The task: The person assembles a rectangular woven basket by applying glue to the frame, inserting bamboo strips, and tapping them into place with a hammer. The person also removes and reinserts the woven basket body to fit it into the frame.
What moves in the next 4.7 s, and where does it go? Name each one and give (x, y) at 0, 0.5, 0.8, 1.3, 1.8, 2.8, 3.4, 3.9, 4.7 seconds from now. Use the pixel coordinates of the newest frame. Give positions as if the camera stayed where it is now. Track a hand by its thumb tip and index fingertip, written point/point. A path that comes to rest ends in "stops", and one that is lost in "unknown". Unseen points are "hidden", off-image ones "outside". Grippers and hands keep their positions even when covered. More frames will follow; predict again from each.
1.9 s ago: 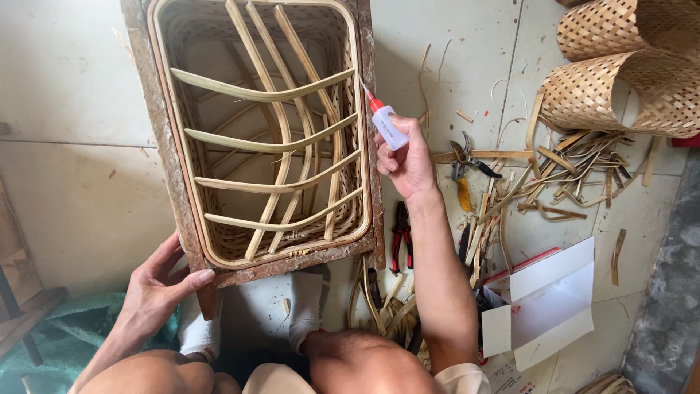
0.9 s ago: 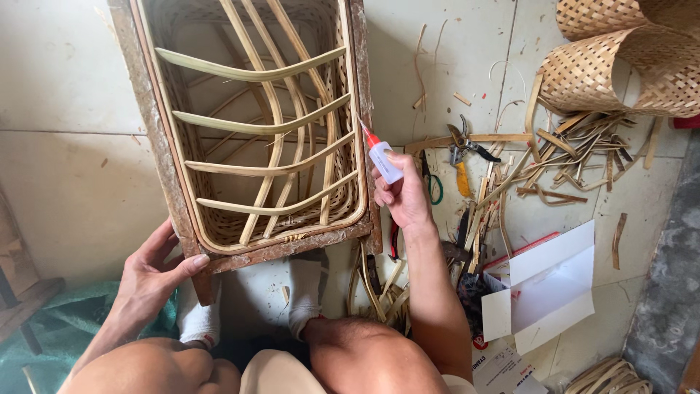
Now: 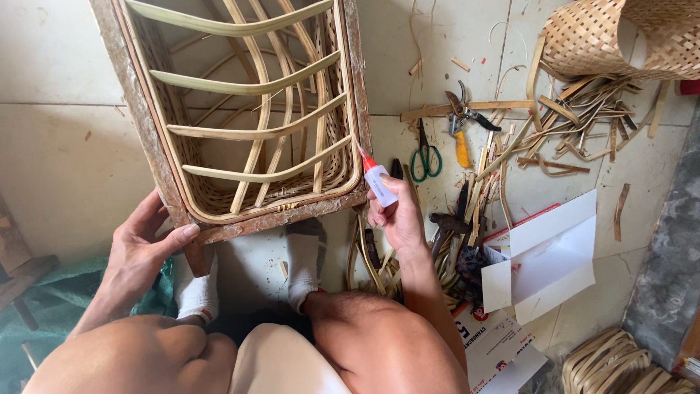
small glue bottle with red cap: (380, 183) (381, 201) (381, 214) (389, 200) (380, 196) (342, 209) (308, 211) (287, 225) (266, 213)
left hand: (193, 231)/(176, 179) (192, 232)/(176, 180) (190, 232)/(172, 177) (190, 231)/(165, 176) (192, 233)/(168, 178) (190, 238)/(165, 183) (193, 248)/(159, 185) (195, 256)/(163, 191) (193, 248)/(173, 198)
right hand: (391, 179)/(374, 194) (394, 198)/(377, 213) (393, 210)/(376, 224) (398, 216)/(399, 183) (395, 208)/(389, 183) (358, 221)/(347, 195) (328, 223)/(309, 199) (307, 232)/(287, 210) (284, 222)/(265, 196)

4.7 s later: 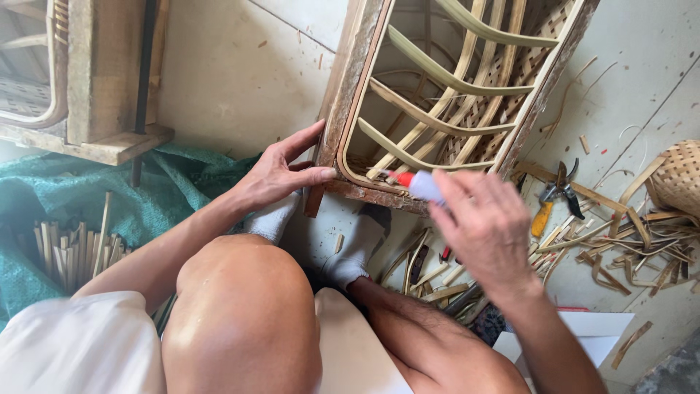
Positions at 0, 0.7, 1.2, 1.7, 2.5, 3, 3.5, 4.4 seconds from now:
small glue bottle with red cap: (422, 185) (378, 105) (401, 47) outside outside outside outside outside
left hand: (329, 174)/(327, 120) (330, 167)/(330, 123) (333, 166)/(333, 122) (335, 166)/(335, 120) (339, 167)/(340, 119) (338, 166)/(342, 116) (335, 164)/(339, 114) (292, 125)/(297, 96)
right hand: (428, 201)/(437, 171) (402, 105)/(389, 85) (420, 30)/(413, 17) outside outside outside outside (649, 111)/(660, 109)

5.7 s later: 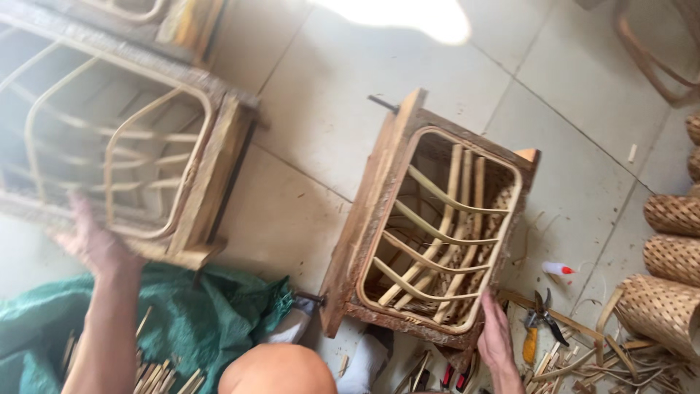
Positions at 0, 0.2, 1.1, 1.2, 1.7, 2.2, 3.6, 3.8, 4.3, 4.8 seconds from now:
brown wooden frame with woven basket: (440, 230) (434, 228) (433, 215) (416, 205) (334, 141) (310, 115) (60, 174) outside stops
large weathered wooden frame with woven basket: (104, 137) (75, 99) outside stops
left hand: (78, 192)/(46, 211) (91, 146)/(60, 180) (219, 313)/(206, 312) (210, 320)/(199, 321) (207, 237)/(214, 227) (209, 184)/(226, 195) outside outside outside outside
right hand: (488, 292)/(480, 283) (489, 288)/(484, 281) (483, 272)/(474, 260) (480, 257)/(472, 247) (361, 222)/(364, 205) (402, 170)/(427, 144) (168, 274)/(165, 234) (214, 218)/(212, 197) (339, 128)/(365, 119) (397, 119)/(452, 98)

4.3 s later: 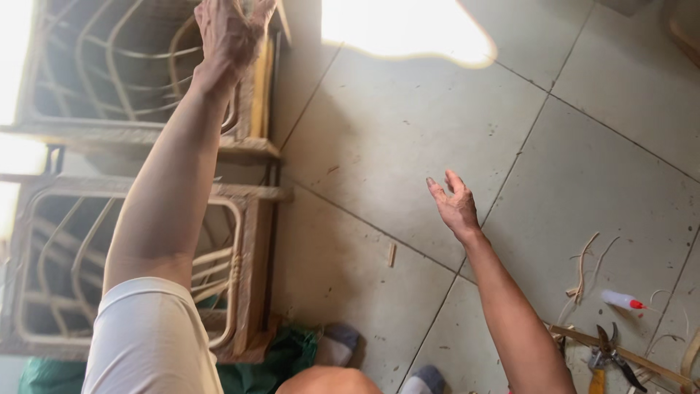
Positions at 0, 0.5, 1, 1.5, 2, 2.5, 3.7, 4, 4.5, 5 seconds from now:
yellowish wooden frame with woven basket: hidden outside outside outside outside outside (462, 147) (486, 131) (534, 179) (534, 314)
left hand: (272, 4)/outside (312, 35)/outside (312, 73)/(268, 30) (255, 5)/outside outside outside (481, 254)/(474, 232) (492, 239)/(485, 221) (455, 262)/(463, 240) (451, 357)/(461, 313)
right hand: (429, 181)/(450, 170) (479, 165)/(535, 140) (454, 205)/(501, 169) (455, 207)/(505, 171) (457, 204)/(508, 166) (460, 204)/(513, 169) (550, 213)/(556, 193) (560, 204)/(564, 190) (551, 278)/(565, 278) outside/(548, 391)

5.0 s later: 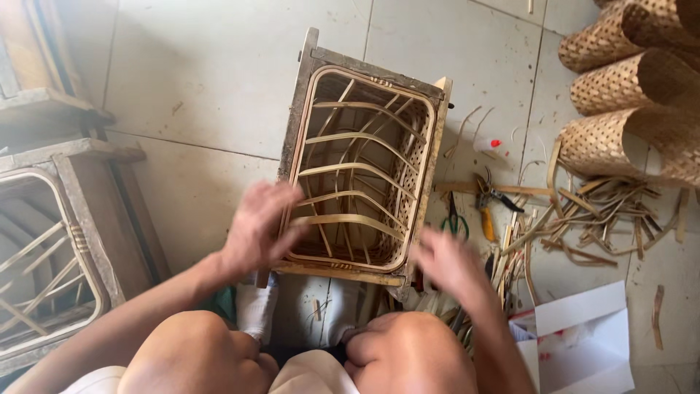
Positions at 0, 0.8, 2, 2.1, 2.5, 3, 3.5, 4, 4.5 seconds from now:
yellowish wooden frame with woven basket: (359, 170) (357, 164) (361, 160) (362, 159) (359, 166) (363, 157) (351, 148) stops
bunch of short bamboo strips: (352, 166) (342, 156) (352, 186) (354, 187) (355, 199) (369, 195) (448, 218) (448, 199) (448, 199)
pair of long curved bamboo strips: (355, 153) (355, 153) (355, 153) (355, 153) (355, 153) (355, 153) (355, 153) (355, 153) (403, 140)
left hand: (308, 237)/(299, 196) (300, 184)/(275, 142) (266, 170)/(275, 157) (277, 193)/(275, 171) (285, 218)/(270, 188) (268, 209)/(265, 186) (305, 113)/(296, 114) (347, 54)/(323, 71) (356, 50)/(327, 62)
right hand: (398, 246)/(412, 228) (334, 97)/(347, 99) (332, 184)/(332, 186) (323, 192)/(334, 190) (321, 196)/(337, 200) (349, 194)/(365, 202) (439, 165)/(463, 155) (371, 78)/(385, 96) (393, 77)/(382, 79)

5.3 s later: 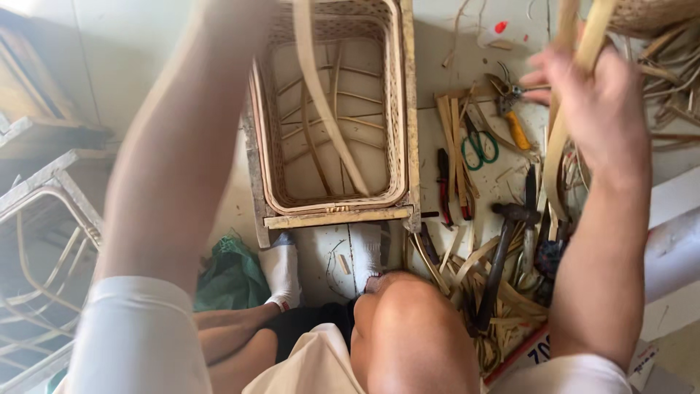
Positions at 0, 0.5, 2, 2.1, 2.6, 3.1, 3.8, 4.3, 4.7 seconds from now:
pair of long curved bamboo strips: (569, 104) (533, 158) stops
bunch of long flat bamboo strips: (319, 131) (323, 129) (211, 90) (201, 83) (239, 77) (249, 91) (244, 91) (237, 86) (239, 99)
bunch of thin short bamboo strips: (352, 118) (352, 118) (352, 118) (352, 118) (315, 102) (329, 129) (325, 139) (332, 151) (332, 156)
right hand: (555, 46)/(565, 56) (336, 72)/(345, 57) (295, 57)/(296, 43) (298, 99)/(299, 65) (312, 80)/(308, 83) (291, 125)/(311, 109) (311, 158)/(317, 156) (303, 175)/(323, 164) (301, 174)/(325, 174)

